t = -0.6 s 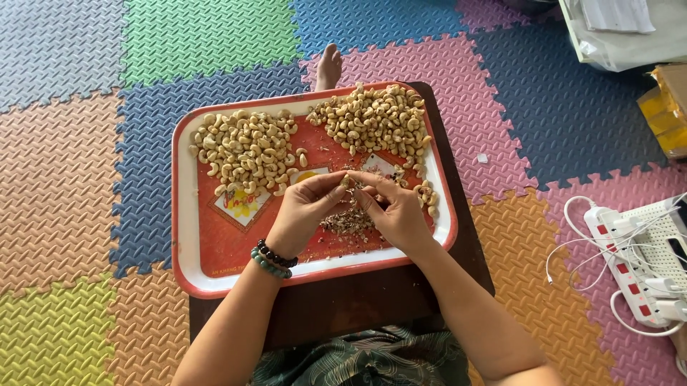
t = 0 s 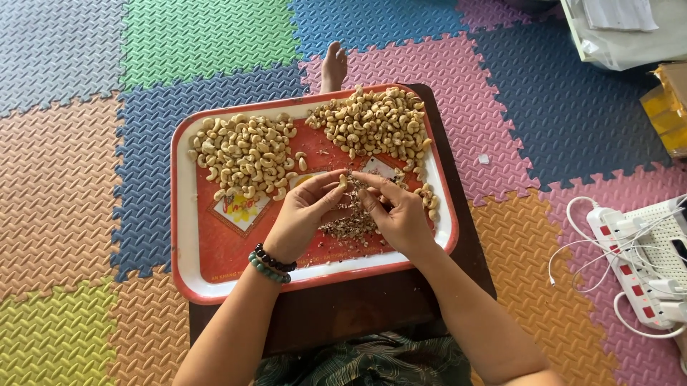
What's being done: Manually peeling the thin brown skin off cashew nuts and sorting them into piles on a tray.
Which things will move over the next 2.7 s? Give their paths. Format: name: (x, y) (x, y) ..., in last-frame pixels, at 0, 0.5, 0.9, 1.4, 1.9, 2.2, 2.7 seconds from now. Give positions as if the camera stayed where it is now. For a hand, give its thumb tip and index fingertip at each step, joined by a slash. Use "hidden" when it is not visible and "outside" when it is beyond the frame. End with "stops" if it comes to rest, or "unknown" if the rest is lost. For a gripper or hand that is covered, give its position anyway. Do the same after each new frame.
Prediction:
left hand: (338, 189)/(342, 172) (340, 191)/(333, 180) (348, 199)/(339, 189) (348, 194)/(342, 173) (334, 188)/(335, 188) (342, 190)/(338, 182) (348, 199)/(343, 182)

